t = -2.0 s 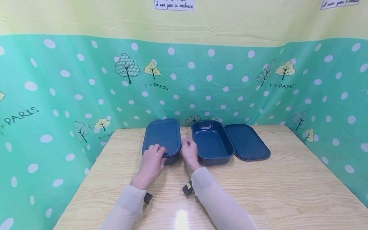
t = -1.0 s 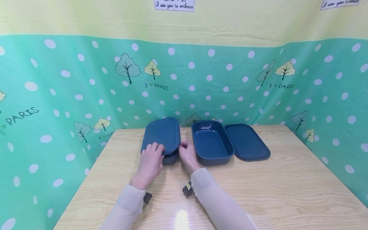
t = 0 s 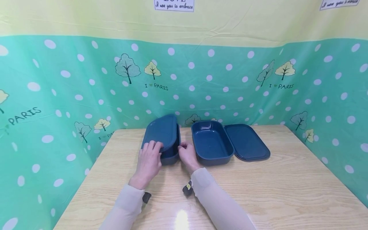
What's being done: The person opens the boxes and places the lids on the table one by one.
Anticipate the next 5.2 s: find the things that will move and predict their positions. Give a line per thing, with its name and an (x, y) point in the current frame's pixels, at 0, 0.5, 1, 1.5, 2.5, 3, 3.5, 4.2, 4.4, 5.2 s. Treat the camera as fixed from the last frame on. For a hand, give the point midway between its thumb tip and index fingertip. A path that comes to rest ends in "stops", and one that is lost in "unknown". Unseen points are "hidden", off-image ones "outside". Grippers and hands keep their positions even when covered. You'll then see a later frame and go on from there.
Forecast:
dark blue box lid: (160, 133) (160, 131) (159, 129) (157, 128) (155, 125) (154, 124) (152, 124) (151, 125) (150, 125) (147, 125)
left hand: (159, 151) (157, 149) (154, 148) (152, 147) (146, 146) (144, 146) (143, 146) (142, 146) (142, 146) (138, 146)

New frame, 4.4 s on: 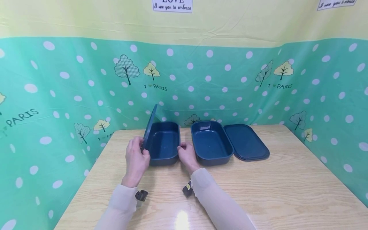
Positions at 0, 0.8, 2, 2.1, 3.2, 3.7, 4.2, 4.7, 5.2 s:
dark blue box lid: (149, 125) (147, 126) (145, 127) (144, 127) (143, 129) stops

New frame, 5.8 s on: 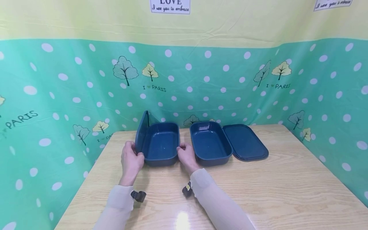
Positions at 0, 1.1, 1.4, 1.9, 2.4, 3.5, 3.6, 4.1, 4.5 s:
dark blue box lid: (142, 133) (141, 133) (140, 134) (138, 135) (136, 136) (134, 137) (133, 137) stops
left hand: (134, 151) (132, 150) (130, 149) (127, 148) (123, 148) (118, 147) (117, 147) (115, 147) (112, 148)

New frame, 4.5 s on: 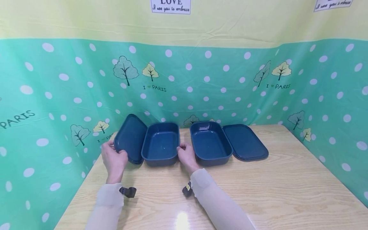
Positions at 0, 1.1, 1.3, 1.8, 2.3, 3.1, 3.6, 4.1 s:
dark blue box lid: (131, 139) (129, 141) (128, 142) (128, 144) (127, 146) (129, 149) stops
left hand: (112, 148) (107, 153) (106, 154) (104, 156) (103, 159) (104, 163) stops

